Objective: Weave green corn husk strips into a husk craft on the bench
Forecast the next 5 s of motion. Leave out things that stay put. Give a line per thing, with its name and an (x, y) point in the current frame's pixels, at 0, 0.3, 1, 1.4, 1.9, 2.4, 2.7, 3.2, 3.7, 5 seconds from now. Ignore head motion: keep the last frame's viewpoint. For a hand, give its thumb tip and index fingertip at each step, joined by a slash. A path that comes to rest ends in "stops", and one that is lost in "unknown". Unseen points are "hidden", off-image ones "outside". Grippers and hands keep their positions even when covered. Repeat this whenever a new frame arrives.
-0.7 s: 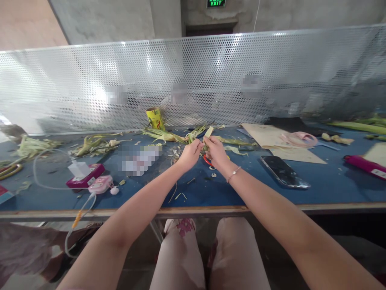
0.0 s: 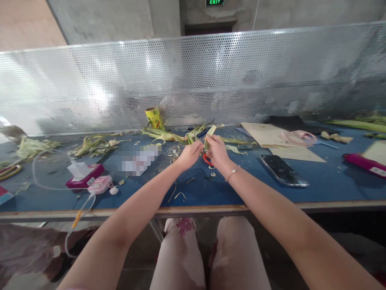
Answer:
left hand: (202, 146)/(199, 152) (203, 147)/(200, 153) (193, 135)/(193, 145) (200, 146)/(201, 144) (203, 151)/(203, 147) (200, 152)/(200, 150) (199, 152)/(200, 151) (199, 152)/(201, 150) (196, 140)/(199, 146) unknown
right hand: (205, 134)/(209, 141) (206, 134)/(209, 141) (201, 136)/(203, 141) (200, 139)/(206, 145) (202, 139)/(208, 146) (201, 141)/(207, 148) (201, 141)/(206, 149) (203, 138)/(208, 146) (205, 132)/(209, 141) (202, 136)/(202, 142)

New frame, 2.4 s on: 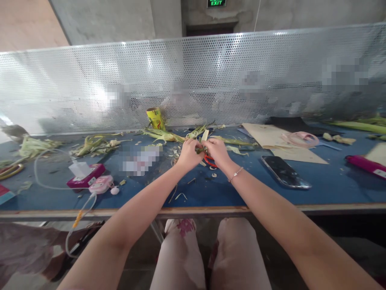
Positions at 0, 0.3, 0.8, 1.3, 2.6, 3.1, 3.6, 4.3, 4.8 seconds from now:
left hand: (201, 152)/(201, 150) (200, 153)/(201, 151) (200, 153)/(202, 151) (197, 141)/(200, 147) unknown
right hand: (203, 142)/(208, 149) (202, 141)/(207, 150) (205, 139)/(210, 146) (207, 132)/(210, 141) (203, 136)/(204, 142) (205, 134)/(203, 141) unknown

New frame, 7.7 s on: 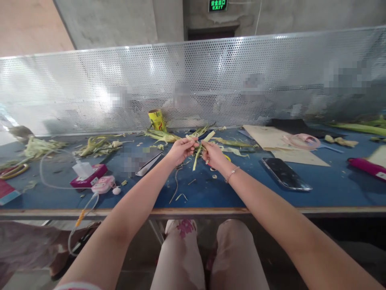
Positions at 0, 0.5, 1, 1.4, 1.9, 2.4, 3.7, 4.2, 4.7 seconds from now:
green corn husk craft: (200, 147) (208, 150) (207, 150) (206, 150) (208, 153) (210, 151) (209, 152) (208, 154) (199, 158)
left hand: (196, 142)/(197, 140) (201, 150)/(201, 144) (204, 151)/(203, 151) (207, 154)/(204, 158) (159, 156)/(156, 150) (154, 162)/(148, 147) unknown
right hand: (199, 138)/(204, 147) (205, 138)/(207, 143) (203, 137)/(205, 146) (201, 138)/(203, 147) (203, 137)/(205, 145) (205, 136)/(207, 145) (204, 138)/(206, 146) (201, 140)/(205, 148) (195, 143)/(197, 153)

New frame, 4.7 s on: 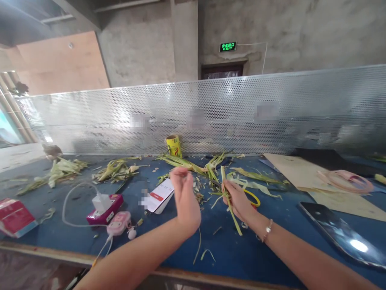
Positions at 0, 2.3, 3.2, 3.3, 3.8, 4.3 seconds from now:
green corn husk craft: (227, 197) (230, 185) (216, 178) (217, 177) (216, 178) (218, 180)
left hand: (187, 180)/(183, 175) (213, 166)/(205, 159) (206, 173)/(211, 170) (207, 172)/(213, 170) (212, 172)/(214, 173) (215, 173)/(216, 175)
right hand: (222, 179)/(223, 190) (225, 174)/(224, 180) (222, 180)/(223, 186) (224, 179)/(224, 185) (222, 186)/(220, 175) (223, 186)/(219, 181)

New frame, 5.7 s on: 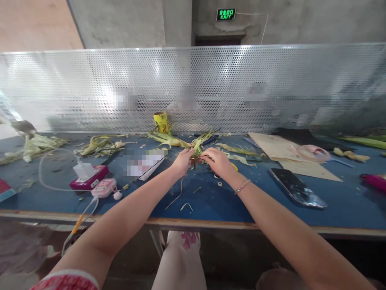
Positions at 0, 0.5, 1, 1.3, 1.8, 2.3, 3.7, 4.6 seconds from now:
left hand: (197, 148)/(195, 152) (203, 156)/(196, 158) (204, 159)/(201, 157) (199, 155)/(198, 155) (198, 156)/(196, 155) (201, 163)/(203, 164) (201, 156)/(198, 159) (196, 158)/(199, 151)
right hand: (202, 157)/(200, 159) (201, 158)/(201, 161) (202, 156)/(204, 157) (204, 154)/(204, 156) (204, 153)/(207, 154) (203, 153)/(203, 156) (203, 153)/(203, 159) (207, 155)/(213, 161)

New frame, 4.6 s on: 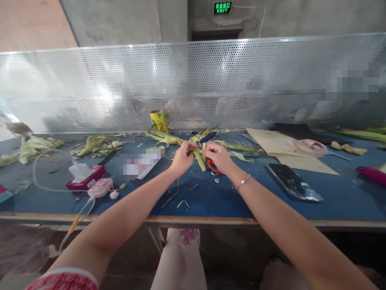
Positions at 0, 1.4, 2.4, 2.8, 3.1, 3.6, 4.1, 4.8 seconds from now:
left hand: (193, 156)/(195, 149) (201, 148)/(197, 151) (200, 150)/(198, 151) (198, 150)/(196, 150) (199, 151)/(195, 150) (199, 150)/(195, 152) (197, 146)/(195, 149) (195, 144)/(193, 149)
right hand: (203, 152)/(209, 158) (204, 151)/(210, 156) (198, 152)/(202, 158) (197, 152)/(202, 157) (196, 152)/(202, 157) (200, 146)/(204, 152) (200, 146)/(200, 149) (194, 154)/(197, 149)

